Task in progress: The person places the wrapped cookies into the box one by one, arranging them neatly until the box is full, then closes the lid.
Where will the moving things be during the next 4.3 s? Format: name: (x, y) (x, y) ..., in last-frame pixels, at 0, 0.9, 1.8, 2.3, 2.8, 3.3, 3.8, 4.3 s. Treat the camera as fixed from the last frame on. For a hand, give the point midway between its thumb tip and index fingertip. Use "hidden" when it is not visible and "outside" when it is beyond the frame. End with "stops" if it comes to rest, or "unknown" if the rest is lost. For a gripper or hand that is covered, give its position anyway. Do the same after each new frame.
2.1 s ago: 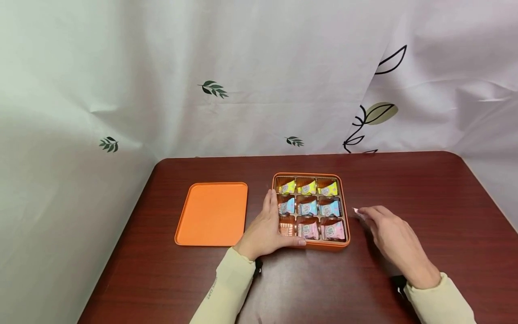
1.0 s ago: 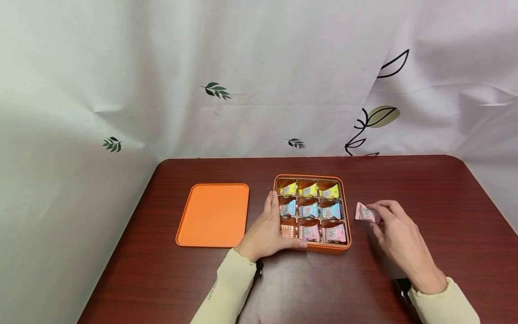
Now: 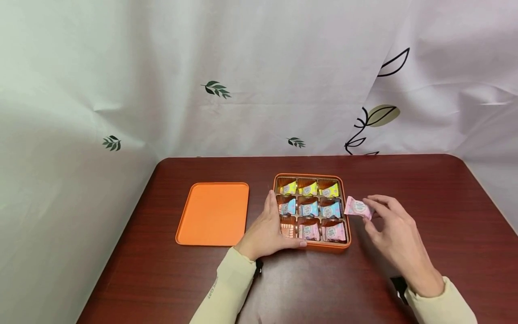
pink wrapped cookie: (358, 209) (320, 219) (298, 224) (293, 227) (291, 230) (290, 230) stops
right hand: (366, 211) (322, 224) (296, 231) (290, 231) (285, 231) (282, 232) (286, 232) (291, 236)

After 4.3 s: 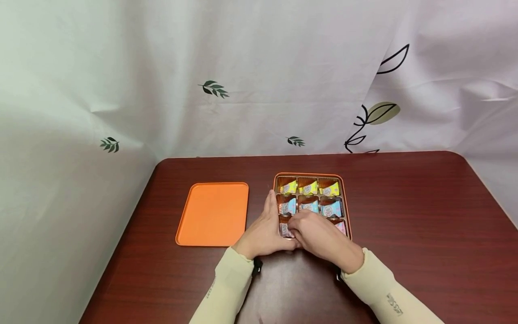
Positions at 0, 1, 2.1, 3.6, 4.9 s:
orange square box lid: (214, 214) (214, 214) (214, 214) (215, 216) (215, 183)
left hand: (282, 216) (285, 214) (209, 201) (180, 207) (178, 179)
right hand: (291, 236) (295, 222) (250, 230) (230, 224) (247, 188)

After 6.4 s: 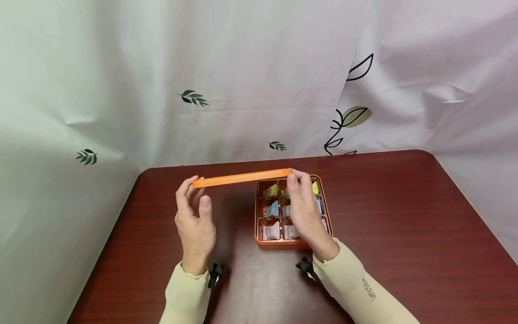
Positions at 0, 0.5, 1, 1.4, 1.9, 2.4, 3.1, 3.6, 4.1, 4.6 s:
orange square box lid: (243, 178) (263, 183) (280, 187) (286, 194) (291, 201) (292, 206) stops
left hand: (196, 185) (218, 195) (248, 206) (258, 218) (269, 228) (271, 235) (271, 239) (271, 238) (266, 227) (262, 192)
right hand: (286, 173) (297, 180) (312, 194) (315, 212) (317, 223) (318, 230) (318, 232) (318, 231) (317, 227) (313, 192)

